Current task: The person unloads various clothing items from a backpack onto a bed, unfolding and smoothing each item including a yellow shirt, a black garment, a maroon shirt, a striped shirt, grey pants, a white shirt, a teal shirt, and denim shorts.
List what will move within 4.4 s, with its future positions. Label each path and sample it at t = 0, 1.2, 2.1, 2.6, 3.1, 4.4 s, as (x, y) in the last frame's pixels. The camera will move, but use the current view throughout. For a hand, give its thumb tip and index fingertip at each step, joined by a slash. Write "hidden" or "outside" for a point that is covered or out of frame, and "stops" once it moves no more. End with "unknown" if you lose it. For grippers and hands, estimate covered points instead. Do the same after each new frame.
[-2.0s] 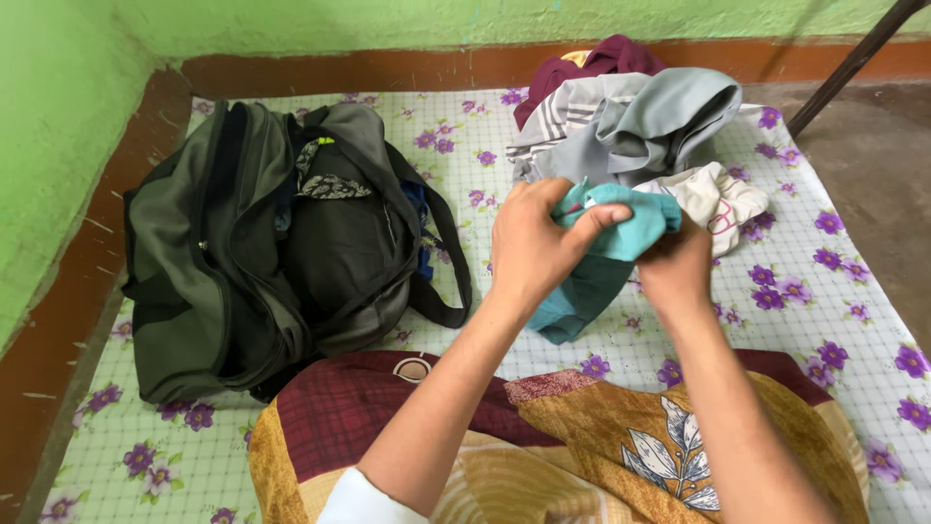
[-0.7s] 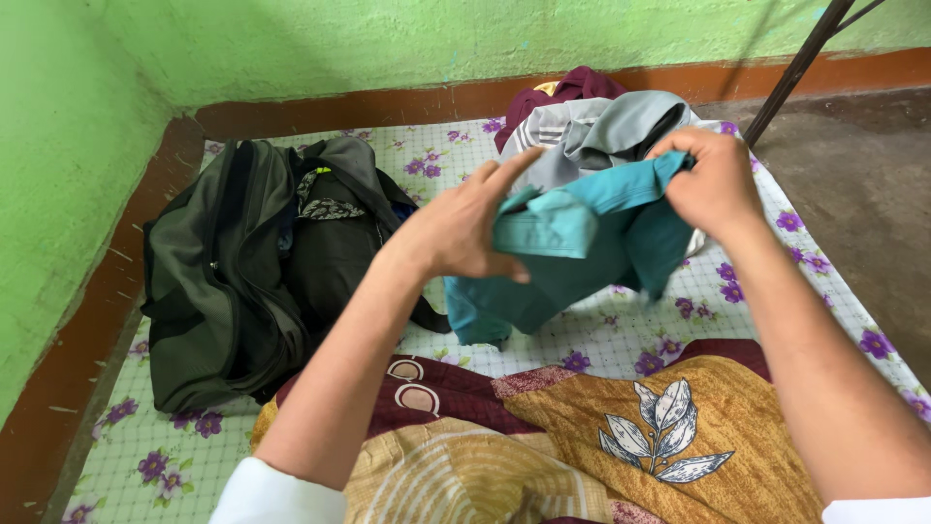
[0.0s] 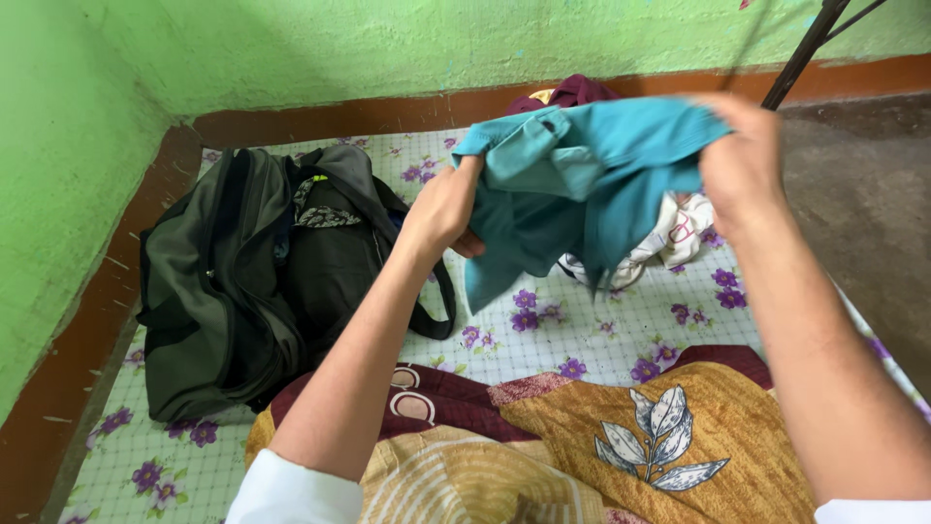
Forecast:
teal button-up shirt: (579, 182) (577, 215) (471, 212) (516, 204) (503, 210) (555, 194)
left hand: (473, 154)/(477, 178) (486, 190)/(488, 195) (359, 138)/(360, 130) (398, 123)/(390, 114) (407, 122)/(411, 123) (515, 175)/(510, 161)
right hand: (685, 116)/(661, 118) (656, 153)/(639, 149) (604, 159)/(591, 156) (613, 151)/(602, 142) (611, 163)/(598, 161) (597, 145)/(582, 123)

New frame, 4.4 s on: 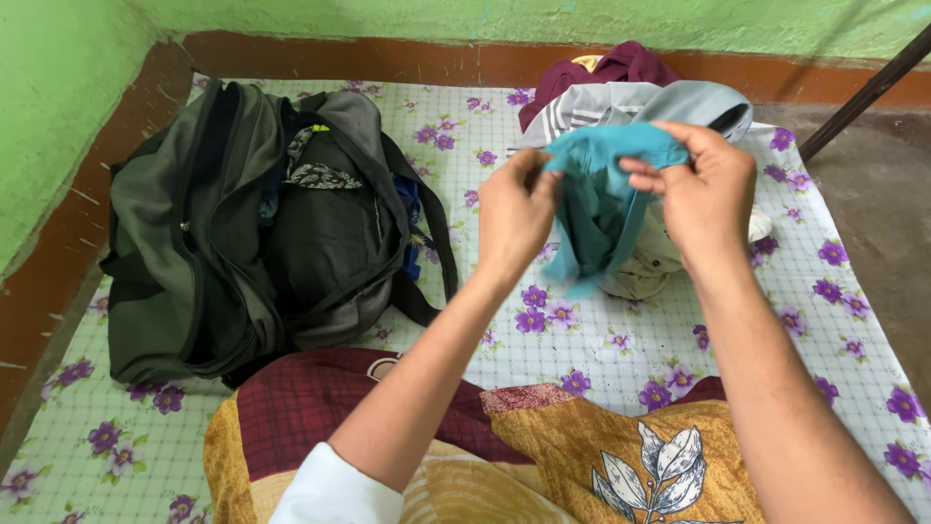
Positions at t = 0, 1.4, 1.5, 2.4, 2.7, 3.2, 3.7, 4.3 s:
teal button-up shirt: (599, 196) (566, 224) (592, 174) (589, 110) (564, 261) (690, 23) (615, 136) (615, 136)
left hand: (557, 170)/(553, 151) (532, 201)/(527, 190) (546, 174)/(544, 152) (548, 170)/(547, 155) (548, 189)/(542, 182) (629, 116)/(636, 90) (467, 221)/(453, 204) (298, 213)/(268, 201)
right hand: (666, 147)/(653, 116) (620, 208)/(605, 192) (661, 170)/(652, 140) (681, 152)/(671, 126) (645, 193)/(631, 191) (837, 67)/(859, 4) (540, 286)/(534, 262) (359, 268)/(351, 252)

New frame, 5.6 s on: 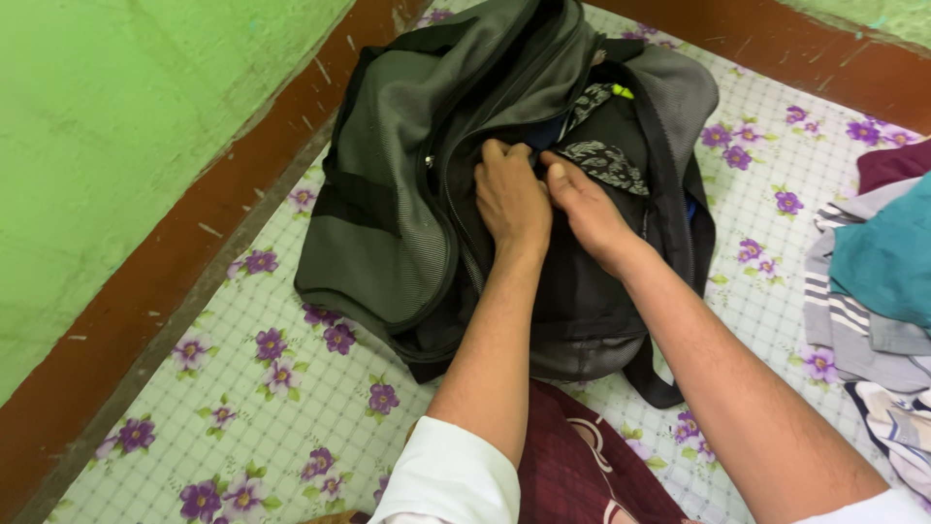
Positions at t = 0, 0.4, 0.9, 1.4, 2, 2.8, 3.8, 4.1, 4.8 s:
blue denim shorts: hidden hidden (615, 264) (865, 359) outside outside outside outside outside
left hand: (528, 165)/(521, 154) (567, 180)/(561, 183) (723, 302)/(723, 291) outside outside/(920, 383) outside outside outside outside
right hand: (554, 169)/(544, 156) (578, 160)/(554, 166) (700, 233)/(687, 244) (919, 376)/(888, 352) outside outside outside outside outside

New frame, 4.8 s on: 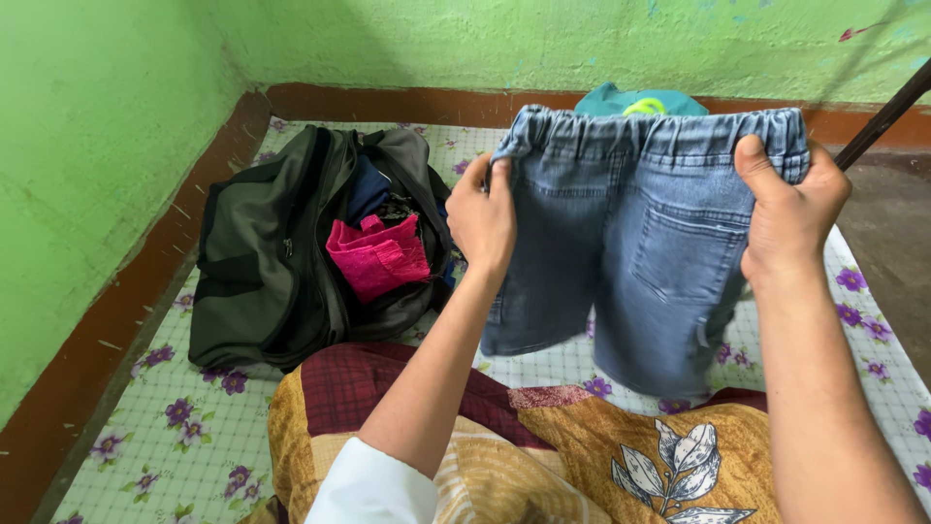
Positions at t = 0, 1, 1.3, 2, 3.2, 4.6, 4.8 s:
blue denim shorts: (633, 240) (588, 282) (647, 229) (713, 220) (701, 198) (680, 223) (645, 206)
left hand: (501, 158)/(495, 155) (650, 149)/(637, 138) (714, 210)/(709, 176) (664, 215)/(640, 197) (657, 263)/(637, 208) (629, 179)/(603, 90) (657, 163)/(631, 60)
right hand: (743, 138)/(759, 146) (597, 299)/(593, 258) (603, 264)/(599, 234) (726, 178)/(692, 150) (749, 123)/(718, 92) (731, 196)/(713, 194) (778, 176)/(777, 168)

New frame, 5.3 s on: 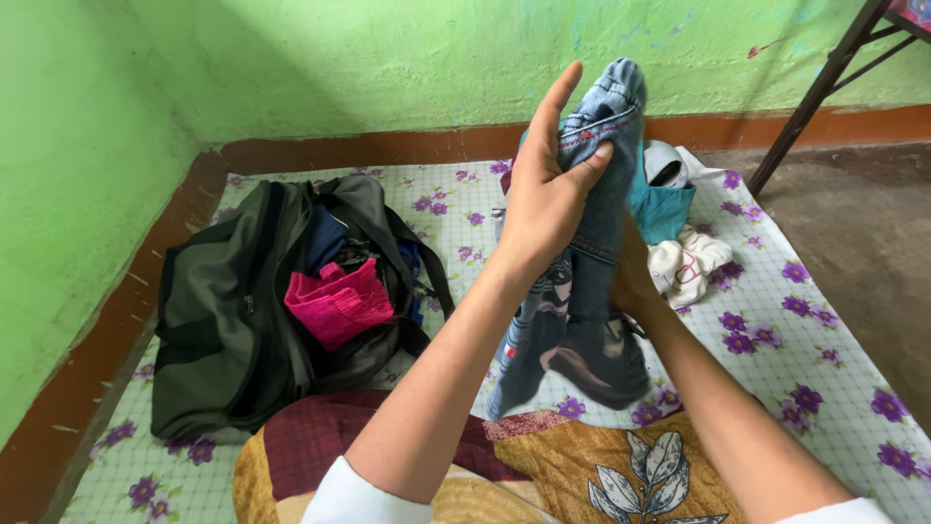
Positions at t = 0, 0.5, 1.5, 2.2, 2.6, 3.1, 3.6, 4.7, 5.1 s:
blue denim shorts: (589, 255) (588, 250) (590, 255) (565, 271) (572, 280) (564, 307) (552, 306) (564, 332) (635, 321)
left hand: (610, 153)/(575, 66) (616, 180)/(619, 103) (512, 223)/(517, 169) (482, 223)/(474, 212) (507, 237)/(491, 232) (551, 272)/(553, 269) (541, 270)/(534, 241) (723, 258)/(708, 187) (579, 217)/(582, 215)
right hand: (603, 222)/(604, 181) (631, 201)/(633, 148) (621, 190)/(617, 172) (624, 215)/(603, 192) (627, 187)/(629, 168) (605, 288)/(617, 223) (616, 303)/(618, 200) (656, 250)/(643, 209) (760, 255)/(696, 216)

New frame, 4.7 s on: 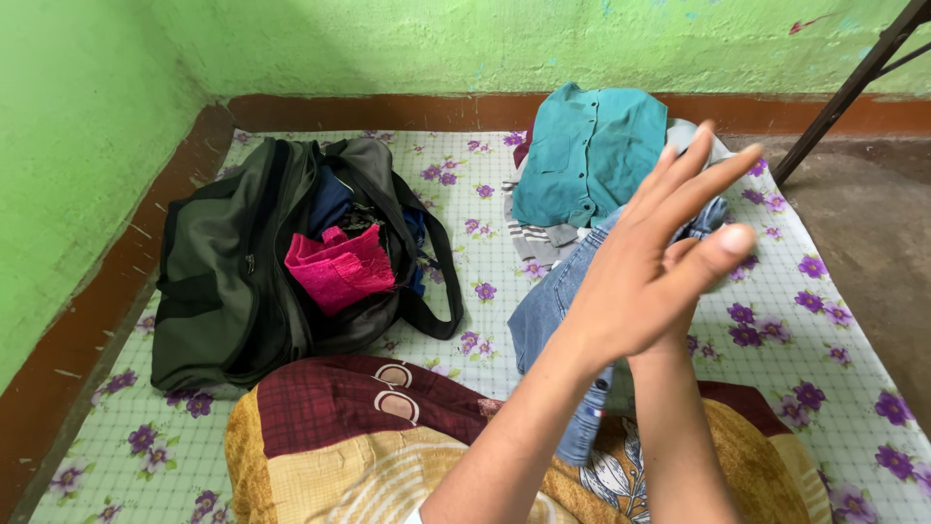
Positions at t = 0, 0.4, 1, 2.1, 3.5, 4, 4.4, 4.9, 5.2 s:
blue denim shorts: (570, 313) (646, 306) (644, 288) (609, 287) (522, 230) (486, 243) (612, 253) (599, 275) (624, 262)
left hand: (749, 245)/(740, 169) (595, 197)/(598, 195) (638, 207)/(641, 152) (557, 242)/(573, 247) (560, 226)/(577, 237) (577, 244)/(560, 253) (626, 342)/(631, 323) (649, 349)/(637, 317) (650, 251)/(648, 203)
right hand: (673, 235)/(663, 192) (785, 246)/(721, 202) (756, 212)/(694, 174) (708, 156)/(723, 145) (643, 252)/(651, 199) (591, 284)/(577, 268) (587, 298)/(593, 264) (642, 278)/(619, 279) (644, 231)/(614, 227)

